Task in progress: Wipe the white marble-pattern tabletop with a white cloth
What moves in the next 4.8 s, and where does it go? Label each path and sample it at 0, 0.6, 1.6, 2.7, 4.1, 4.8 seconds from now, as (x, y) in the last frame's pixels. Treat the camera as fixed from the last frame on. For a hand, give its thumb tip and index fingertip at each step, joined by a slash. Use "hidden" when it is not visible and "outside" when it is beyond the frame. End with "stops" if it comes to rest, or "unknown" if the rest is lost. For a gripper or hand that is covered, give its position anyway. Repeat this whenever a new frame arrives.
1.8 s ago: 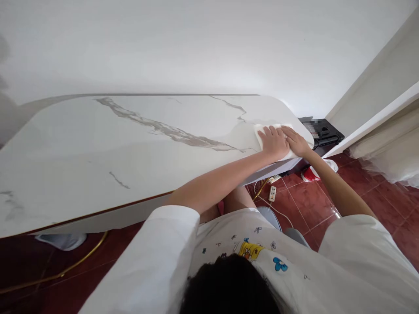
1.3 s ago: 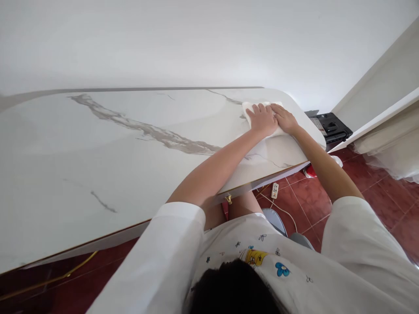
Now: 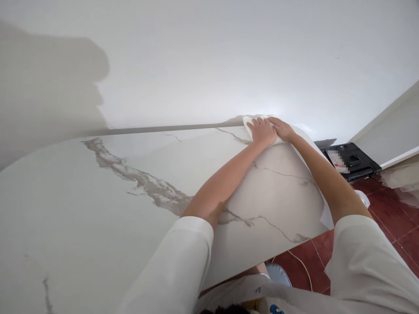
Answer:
white cloth: (263, 130) (273, 133) (289, 178) (304, 178) (274, 134) (286, 141)
left hand: (272, 127)/(267, 122) (283, 130)/(278, 125) unknown
right hand: (272, 126)/(265, 120) (283, 130)/(277, 123) (301, 174)/(290, 161) (315, 173)/(304, 162) (285, 130)/(277, 123) (297, 139)/(289, 132)

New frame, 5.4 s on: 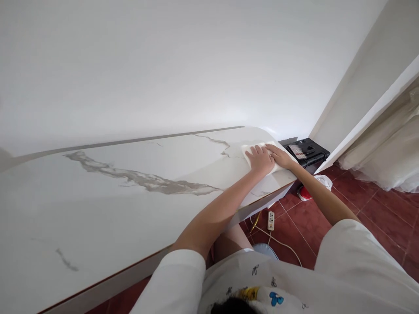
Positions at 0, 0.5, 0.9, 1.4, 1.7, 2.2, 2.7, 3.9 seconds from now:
white cloth: (261, 158) (271, 168) (275, 159) (261, 145) (256, 138) (248, 133) (241, 133) (266, 158)
left hand: (269, 155)/(263, 148) (279, 166)/(271, 157) (284, 158)/(277, 150) (268, 142)/(265, 137) (260, 134)/(258, 131) (251, 128)/(250, 127) (245, 130)/(243, 129) (273, 156)/(267, 149)
right hand: (270, 154)/(262, 148) (279, 163)/(270, 156) (284, 157)/(276, 149) (271, 142)/(264, 136) (263, 135)/(258, 130) (255, 128)/(250, 125) (248, 130)/(243, 126) (272, 153)/(265, 147)

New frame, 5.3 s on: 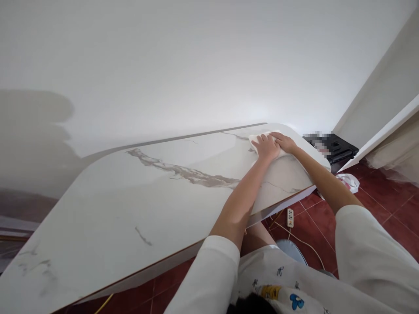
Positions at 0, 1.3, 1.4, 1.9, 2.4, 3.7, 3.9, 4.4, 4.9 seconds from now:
white cloth: (267, 145) (245, 133) (241, 132) (245, 138) (252, 149) (250, 181) (242, 167) (232, 141) (229, 135)
left hand: (275, 142)/(271, 137) (250, 128)/(249, 127) (247, 128)/(246, 127) (252, 134)/(249, 130) (260, 147)/(255, 141) (257, 178)/(252, 166) (250, 165)/(247, 156) (238, 139)/(237, 136) (234, 131)/(234, 130)
right hand: (276, 140)/(270, 134) (253, 127)/(248, 124) (250, 127)/(246, 124) (254, 132)/(248, 127) (261, 143)/(255, 137) (259, 171)/(252, 162) (253, 160)/(247, 152) (240, 136)/(236, 132) (236, 129)/(233, 126)

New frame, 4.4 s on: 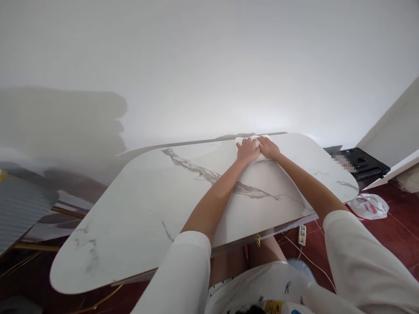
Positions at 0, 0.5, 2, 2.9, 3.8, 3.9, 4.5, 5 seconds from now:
white cloth: (252, 148) (249, 141) (243, 162) (254, 198) (236, 162) (234, 158) (229, 143) (225, 143)
left hand: (258, 147)/(258, 143) (254, 139)/(254, 137) (248, 161)/(247, 153) (262, 201)/(259, 183) (238, 162)/(239, 154) (238, 158)/(238, 150) (233, 142)/(234, 138) (228, 142)/(229, 138)
right hand: (261, 144)/(257, 139) (257, 137)/(254, 133) (251, 156)/(247, 149) (265, 191)/(259, 178) (243, 157)/(241, 149) (242, 154)/(239, 147) (236, 139)/(234, 137) (232, 139)/(231, 137)

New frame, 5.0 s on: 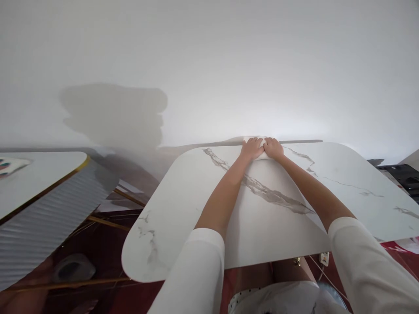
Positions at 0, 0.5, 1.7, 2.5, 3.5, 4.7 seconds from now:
white cloth: (259, 147) (254, 148) (260, 218) (238, 179) (235, 148) (231, 182)
left hand: (263, 146)/(264, 141) (256, 149)/(258, 142) (261, 225)/(262, 201) (237, 180)/(241, 169) (235, 144)/(239, 142) (228, 183)/(232, 172)
right hand: (266, 143)/(264, 141) (261, 145)/(259, 143) (268, 215)/(264, 194) (242, 176)/(240, 169) (240, 143)/(239, 143) (234, 181)/(234, 169)

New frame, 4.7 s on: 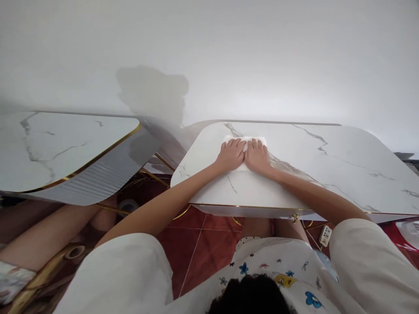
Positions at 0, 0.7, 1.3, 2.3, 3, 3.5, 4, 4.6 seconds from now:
white cloth: (245, 152) (237, 181) (235, 153) (236, 125) (231, 128) (227, 144) (218, 173) (198, 165)
left hand: (242, 151)/(247, 143) (234, 181)/(240, 168) (230, 153)/(236, 146) (233, 124)/(238, 119) (227, 128)/(234, 122) (223, 143)/(230, 135) (213, 170)/(220, 157) (193, 163)/(202, 151)
right hand: (248, 150)/(248, 142) (240, 181)/(239, 167) (237, 151)/(236, 145) (238, 123)/(238, 122) (232, 127)/(233, 123) (228, 142)/(230, 135) (218, 170)/(221, 158) (197, 164)/(202, 152)

